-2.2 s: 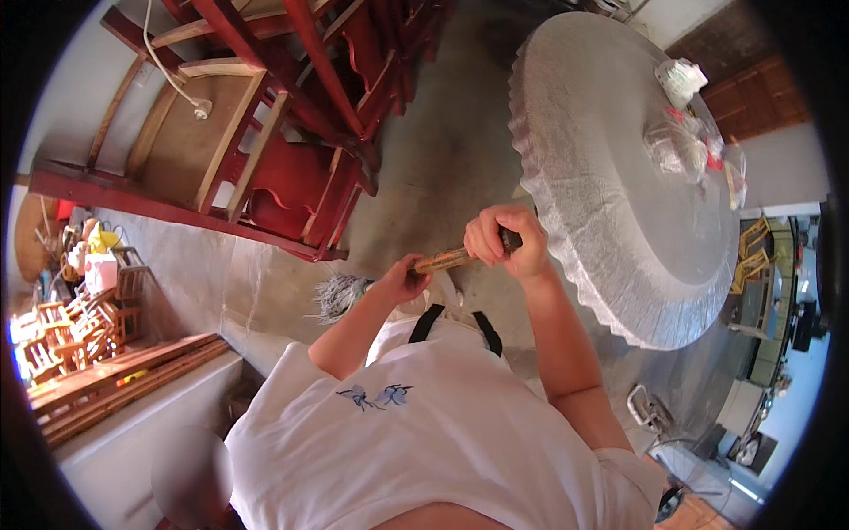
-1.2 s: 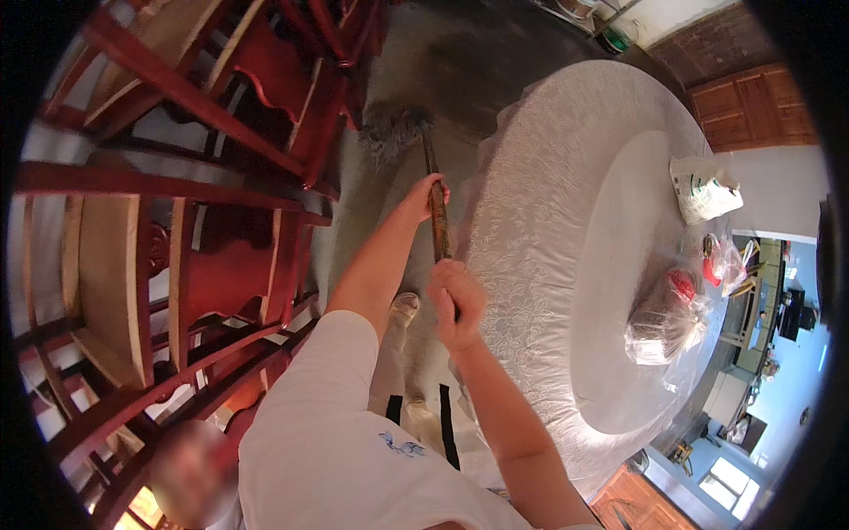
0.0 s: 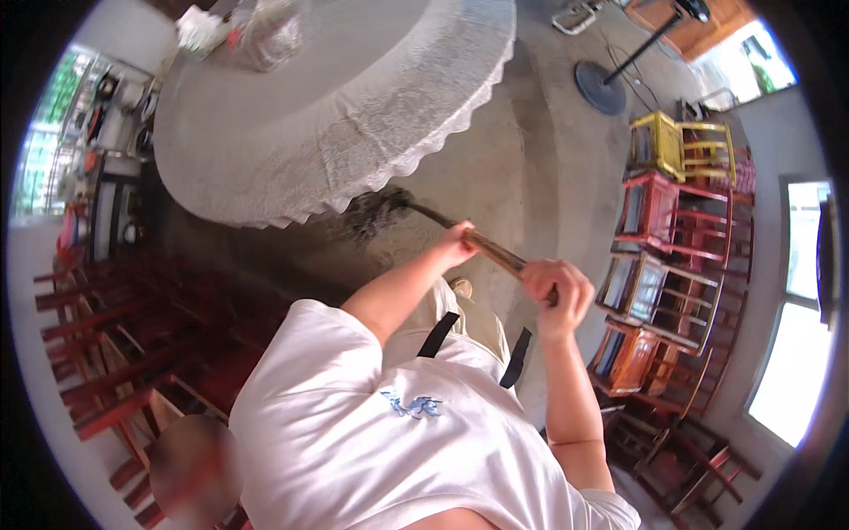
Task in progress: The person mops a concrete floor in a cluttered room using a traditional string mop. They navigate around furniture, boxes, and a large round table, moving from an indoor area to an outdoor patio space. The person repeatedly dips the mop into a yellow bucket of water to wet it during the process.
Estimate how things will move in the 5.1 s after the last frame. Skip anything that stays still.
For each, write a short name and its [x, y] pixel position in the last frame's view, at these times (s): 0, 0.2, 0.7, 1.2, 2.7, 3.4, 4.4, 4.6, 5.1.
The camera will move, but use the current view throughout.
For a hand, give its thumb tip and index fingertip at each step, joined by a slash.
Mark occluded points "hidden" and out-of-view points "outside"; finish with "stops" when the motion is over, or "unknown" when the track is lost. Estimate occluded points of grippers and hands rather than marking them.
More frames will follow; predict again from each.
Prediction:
string mop with wooden handle: [444, 223] [504, 235] [449, 245] [400, 258] [586, 44] [618, 135] outside outside [616, 21]
left hand: [473, 227]/[469, 230] [520, 248]/[518, 252] [473, 252]/[470, 259] [398, 258]/[397, 263] [578, 70]/[578, 73] [596, 157]/[599, 156] [572, 19]/[576, 22] [562, 11]/[564, 13] [607, 39]/[608, 41]
right hand: [563, 272]/[546, 296] [607, 324]/[583, 339] [593, 310]/[572, 318] [482, 217]/[477, 234] [653, 73]/[654, 79] [659, 72]/[668, 85] outside outside/[635, 3] [684, 20]/[685, 30]

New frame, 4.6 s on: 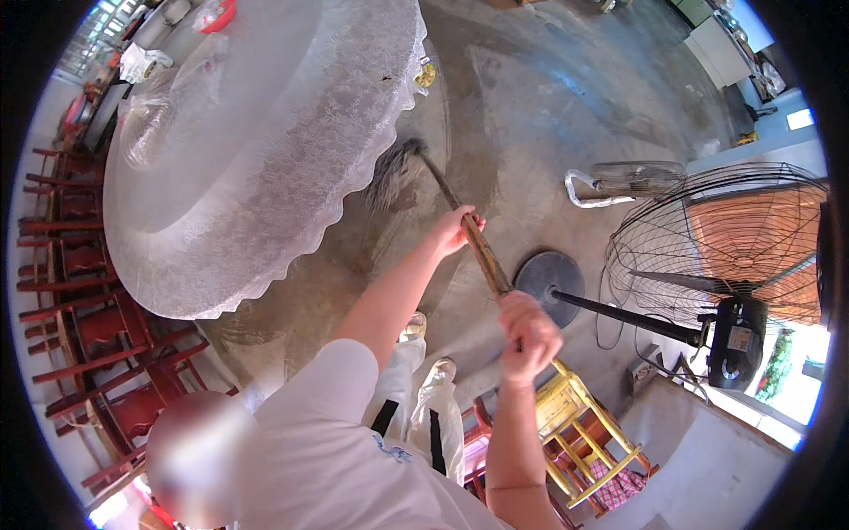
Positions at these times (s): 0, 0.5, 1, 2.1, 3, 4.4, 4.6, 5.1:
string mop with wooden handle: [456, 208] [479, 317] [386, 444] [328, 387] [421, 142] outside outside [662, 14]
left hand: [472, 209]/[473, 216] [497, 299]/[496, 303] [426, 399]/[434, 401] [351, 350]/[355, 353] [412, 158]/[412, 161] [562, 30]/[564, 31] [601, 19]/[602, 20] [659, 42]/[658, 45]
right hand: [532, 325]/[517, 338] [585, 449]/[562, 455] [516, 453]/[510, 469] [383, 386]/[405, 397] [513, 92]/[509, 116] outside outside [702, 14]/[696, 15]

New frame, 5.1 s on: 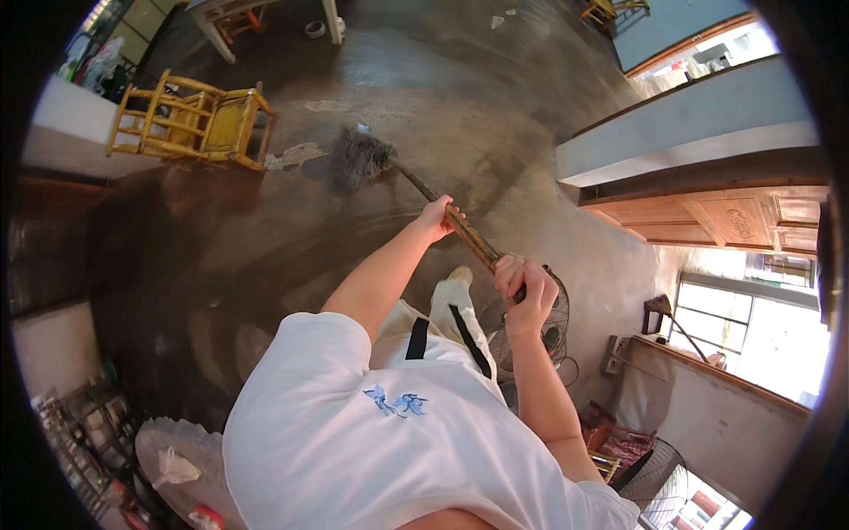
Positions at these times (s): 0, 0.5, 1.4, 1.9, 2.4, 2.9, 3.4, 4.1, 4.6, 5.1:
string mop with wooden handle: [430, 196] [570, 202] [479, 222] [328, 300] [378, 357] [399, 378] [367, 314] [505, 220] [604, 239] [641, 256]
left hand: [451, 198]/[453, 205] [577, 224]/[575, 228] [481, 210]/[474, 220] [343, 276]/[347, 283] [379, 324]/[382, 321] [395, 339]/[397, 338] [338, 288]/[338, 282] [450, 223]/[444, 217] [563, 239]/[559, 233] [610, 259]/[607, 257]
right hand: [534, 264]/[518, 293] [668, 260]/[654, 277] [519, 290]/[527, 292] [402, 323]/[418, 331] [396, 274]/[422, 287] [327, 318]/[355, 313] [268, 242]/[300, 225] [424, 231]/[439, 203] [591, 239]/[587, 239] [636, 249]/[629, 254]

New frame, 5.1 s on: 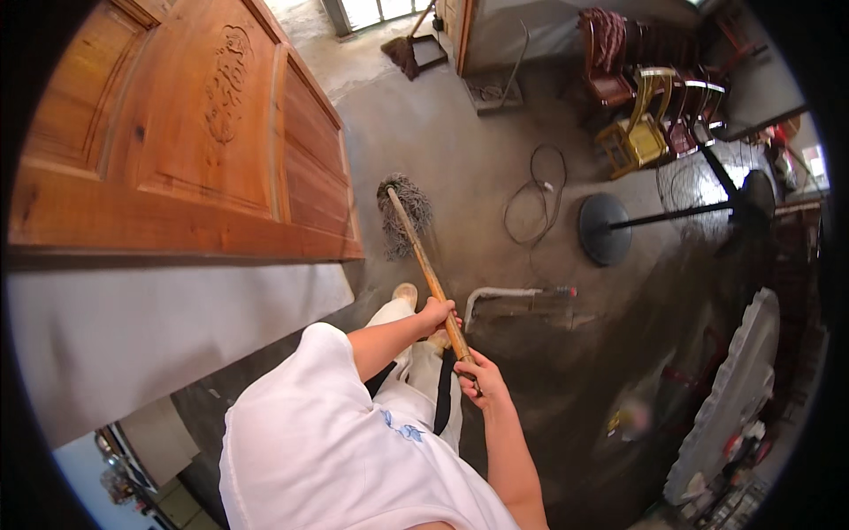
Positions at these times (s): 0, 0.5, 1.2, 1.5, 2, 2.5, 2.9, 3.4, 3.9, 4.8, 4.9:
string mop with wooden handle: [424, 265] [389, 125] [476, 162] [489, 145] [470, 120] [470, 119] [475, 121] [471, 82] [486, 37] [512, 31] [513, 30]
black power cord with white plug: [536, 196] [536, 196] [536, 196] [536, 196] [536, 196] [536, 196] [539, 195] [562, 153] [670, 104] [658, 95] [657, 97]
left hand: [453, 304]/[451, 308] [401, 152]/[400, 157] [509, 234]/[506, 241] [516, 198]/[514, 202] [484, 141]/[482, 144] [483, 142]/[482, 143] [487, 139]/[485, 140] [481, 94]/[481, 97] [493, 43]/[495, 43] [516, 36]/[515, 38] [517, 36]/[517, 38]
right hand: [457, 365]/[459, 348] [395, 174]/[405, 169] [533, 261]/[532, 251] [545, 223]/[543, 212] [518, 191]/[521, 195] [516, 180]/[518, 183] [504, 178]/[502, 177] [555, 157]/[558, 155] [701, 54]/[701, 53] [643, 71]/[641, 67] [639, 74]/[637, 69]

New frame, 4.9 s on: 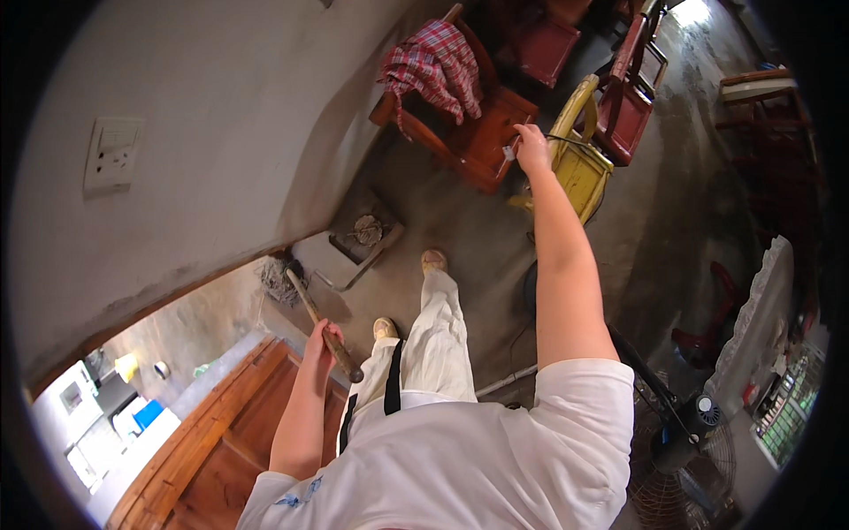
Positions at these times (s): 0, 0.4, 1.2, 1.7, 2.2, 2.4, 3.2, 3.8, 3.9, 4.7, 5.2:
string mop with wooden handle: [316, 315] [304, 313] [323, 418] [434, 464] [485, 455] [461, 470] [315, 475] [318, 453] [329, 443] [339, 430] [276, 449]
left hand: [326, 319]/[328, 326] [317, 309]/[322, 312] [332, 363]/[334, 362] [443, 405]/[442, 405] [484, 409]/[481, 410] [455, 435]/[451, 435] [309, 451]/[304, 448] [313, 438]/[310, 434] [328, 423]/[322, 421] [370, 378]/[367, 378] [308, 413]/[306, 412]
right hand: [525, 140]/[518, 127] [450, 215]/[446, 213] [380, 504]/[353, 495] outside outside outside [251, 525]/[250, 515] [253, 523]/[252, 513] [265, 520]/[264, 509] [291, 497]/[282, 486] [217, 481]/[214, 472]

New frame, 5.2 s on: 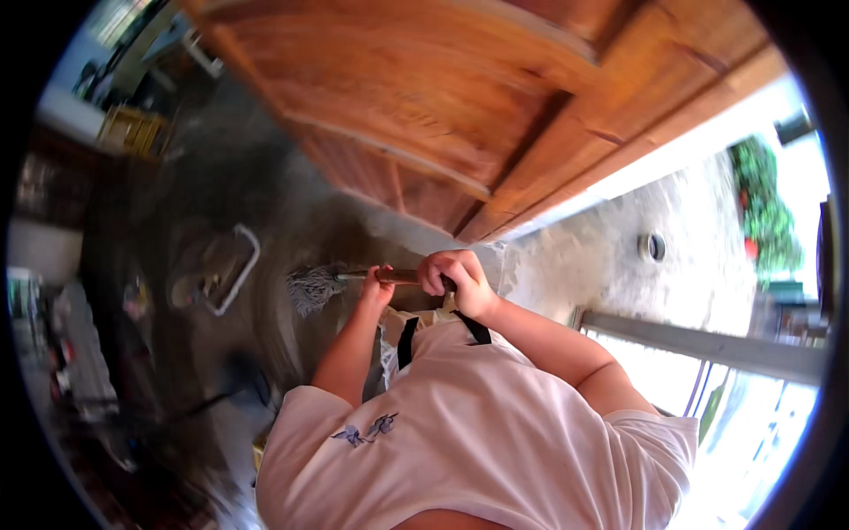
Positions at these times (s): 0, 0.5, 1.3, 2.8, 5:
string mop with wooden handle: [371, 276] [419, 264] [581, 260] [682, 145] hidden
left hand: [373, 265]/[375, 266] [413, 242]/[414, 248] [522, 255]/[520, 258] [651, 166]/[650, 169] [557, 202]/[559, 209]
right hand: [437, 261]/[443, 290] [462, 275]/[454, 281] [669, 239]/[665, 259] [727, 121]/[727, 132] unknown

